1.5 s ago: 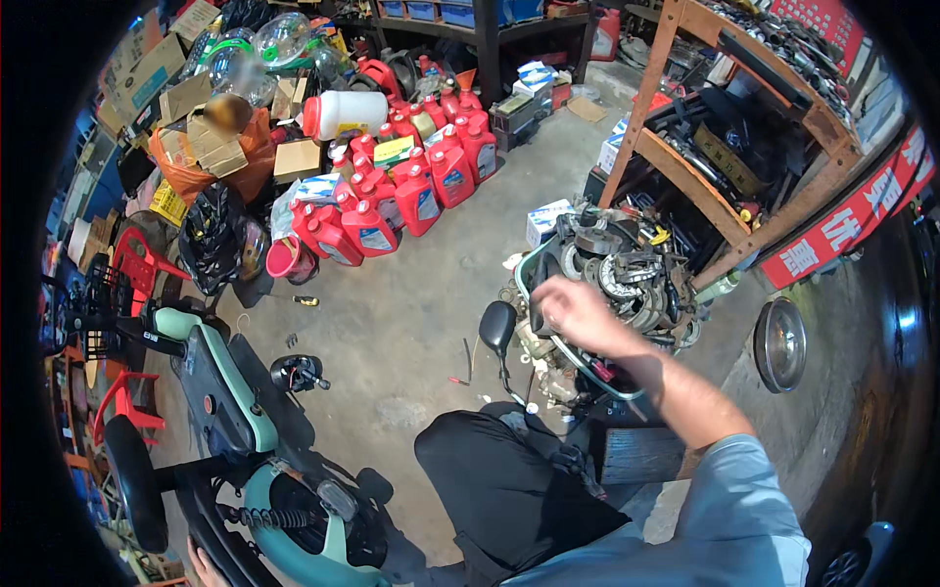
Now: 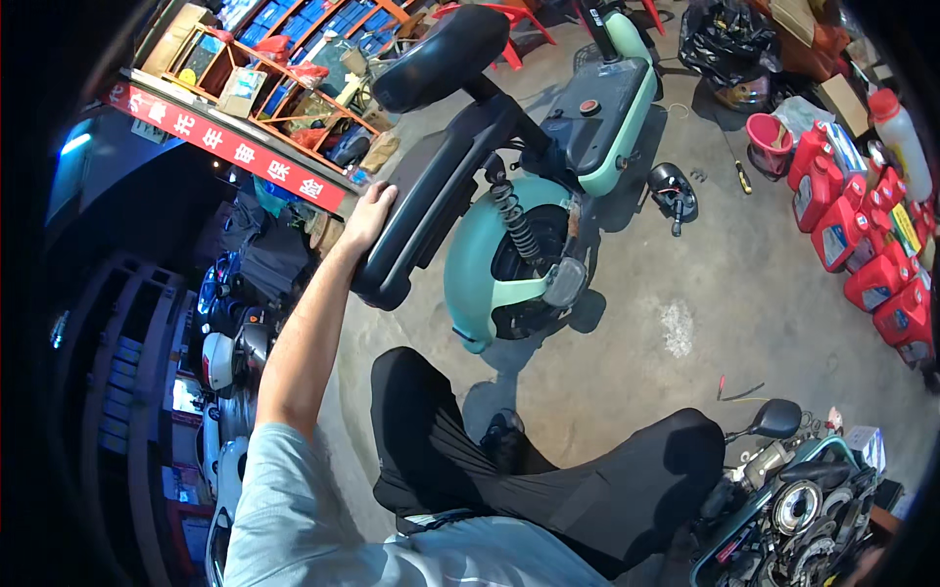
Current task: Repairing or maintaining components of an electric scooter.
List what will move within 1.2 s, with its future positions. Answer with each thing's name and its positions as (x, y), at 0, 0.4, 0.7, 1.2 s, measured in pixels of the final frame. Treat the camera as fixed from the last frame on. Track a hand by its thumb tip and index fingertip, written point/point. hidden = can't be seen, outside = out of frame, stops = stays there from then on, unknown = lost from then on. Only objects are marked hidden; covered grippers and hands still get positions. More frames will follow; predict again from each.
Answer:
stubby screwdriver with amber handle: hidden hidden (855, 393) (457, 299)
left hand: (391, 188)/(385, 182) (408, 194)/(404, 172) (419, 191)/(417, 167) (406, 192)/(410, 174)

